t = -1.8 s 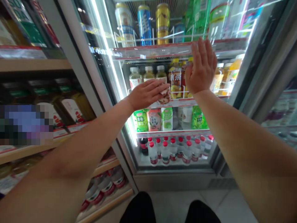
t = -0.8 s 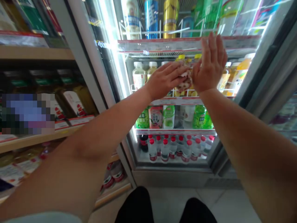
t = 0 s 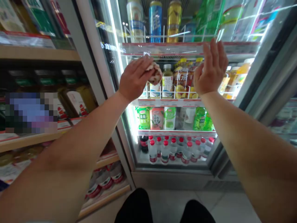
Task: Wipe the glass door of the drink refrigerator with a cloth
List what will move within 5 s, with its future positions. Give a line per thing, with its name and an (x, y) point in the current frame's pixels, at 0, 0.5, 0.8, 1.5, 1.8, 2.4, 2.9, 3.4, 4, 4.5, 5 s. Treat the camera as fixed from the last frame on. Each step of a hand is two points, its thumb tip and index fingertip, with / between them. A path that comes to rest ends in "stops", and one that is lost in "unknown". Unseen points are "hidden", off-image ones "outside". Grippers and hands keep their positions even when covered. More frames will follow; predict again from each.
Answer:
crumpled brown and white patterned cloth: (154, 72) (141, 85) (131, 83) (162, 98) (168, 82) (185, 88) (201, 51) (190, 67) (184, 71) (172, 54) (195, 44)
left hand: (152, 82)/(159, 76) (137, 89)/(145, 83) (127, 87)/(136, 80) (157, 96)/(165, 93) (165, 86)/(171, 81) (180, 89)/(188, 86) (192, 50)/(196, 47) (181, 73)/(193, 56) (155, 61)/(157, 34) (152, 59)/(145, 32) (153, 61)/(146, 32)
right hand: (202, 66)/(204, 43) (201, 67)/(205, 44) (202, 67)/(205, 44) (201, 67)/(204, 44) (202, 66)/(204, 44) (201, 66)/(204, 44) (203, 62)/(209, 41) (188, 74)/(193, 50) (186, 78)/(182, 60) (172, 67)/(168, 43) (186, 58)/(194, 32)

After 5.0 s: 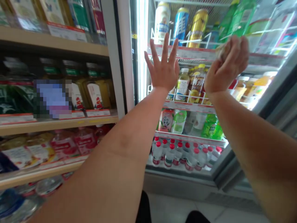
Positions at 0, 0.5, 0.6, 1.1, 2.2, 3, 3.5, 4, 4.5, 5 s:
crumpled brown and white patterned cloth: (226, 51) (200, 68) (193, 71) (206, 71) (192, 65) (224, 69) (236, 77) (263, 73) (260, 62) (204, 61)
left hand: (177, 63)/(179, 35) (179, 66)/(178, 34) (179, 65)/(178, 34) (176, 64)/(179, 35) (176, 62)/(178, 40) stops
right hand: (213, 63)/(227, 39) (199, 75)/(200, 55) (194, 80)/(191, 62) (205, 74)/(206, 58) (196, 70)/(192, 52) (224, 74)/(224, 55) (237, 82)/(238, 63) (252, 79)/(271, 57) (242, 76)/(268, 52) (202, 73)/(201, 52)

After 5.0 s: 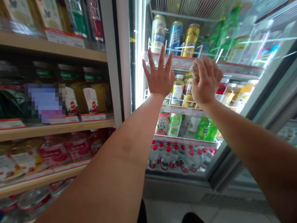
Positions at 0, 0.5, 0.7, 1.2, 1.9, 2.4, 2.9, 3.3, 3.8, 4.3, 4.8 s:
crumpled brown and white patterned cloth: (197, 71) (180, 84) (192, 72) (218, 78) (234, 85) (213, 77) (192, 79) (189, 71) (191, 82) (201, 90) (229, 84)
left hand: (172, 71)/(173, 52) (174, 71)/(174, 52) (175, 73)/(174, 51) (173, 73)/(172, 52) (174, 72)/(172, 53) (173, 73)/(172, 53) (176, 77)/(173, 53) (174, 70)/(172, 53) (174, 75)/(172, 54) (176, 79)/(173, 54) (174, 78)/(173, 52)
right hand: (196, 81)/(193, 63) (182, 88)/(175, 73) (194, 77)/(189, 61) (214, 87)/(216, 70) (231, 91)/(233, 76) (206, 85)/(207, 69) (189, 83)/(185, 70) (187, 78)/(182, 63) (193, 81)/(187, 71) (200, 96)/(194, 86) (221, 92)/(223, 77)

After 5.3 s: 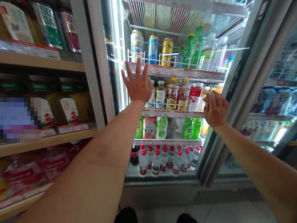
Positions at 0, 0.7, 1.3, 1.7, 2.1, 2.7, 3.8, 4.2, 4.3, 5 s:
crumpled brown and white patterned cloth: (208, 100) (199, 100) (169, 107) (162, 108) (154, 101) (163, 91) (191, 104) (195, 105) (206, 97) (213, 108)
left hand: (153, 88)/(149, 63) (149, 81)/(148, 63) stops
right hand: (206, 105)/(207, 94) (196, 107)/(195, 96) (170, 111)/(164, 103) (163, 112)/(156, 104) (158, 104)/(151, 92) (164, 99)/(159, 86) (190, 107)/(186, 97) (197, 109)/(194, 98) (203, 107)/(205, 95) (211, 110)/(217, 98)

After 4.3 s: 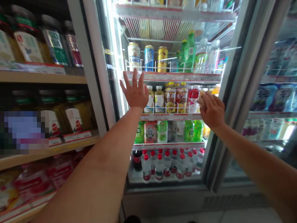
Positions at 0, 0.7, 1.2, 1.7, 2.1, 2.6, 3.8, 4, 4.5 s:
crumpled brown and white patterned cloth: (203, 99) (211, 110) (183, 106) (170, 94) (163, 90) (166, 91) (193, 101) (208, 88) (221, 100)
right hand: (201, 109)/(201, 97) (209, 112)/(213, 99) (184, 111)/(181, 100) (169, 101)/(165, 88) (161, 98)/(156, 84) (167, 95)/(160, 82) (195, 103)/(193, 90) (205, 94)/(209, 82) (217, 104)/(228, 95)

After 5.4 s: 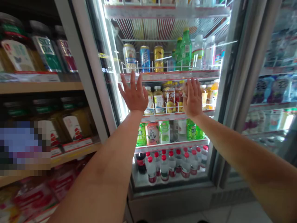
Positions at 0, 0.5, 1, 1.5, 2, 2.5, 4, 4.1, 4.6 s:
crumpled brown and white patterned cloth: (186, 91) (171, 105) (174, 93) (165, 83) (153, 91) (174, 96) (197, 98) (190, 99) (163, 100)
right hand: (184, 98)/(187, 81) (171, 112)/(165, 102) (176, 97)/(169, 87) (166, 89)/(159, 82) (157, 91)/(150, 89) (176, 100)/(171, 95) (197, 100)/(196, 96) (191, 101)/(189, 97) (166, 104)/(160, 97)

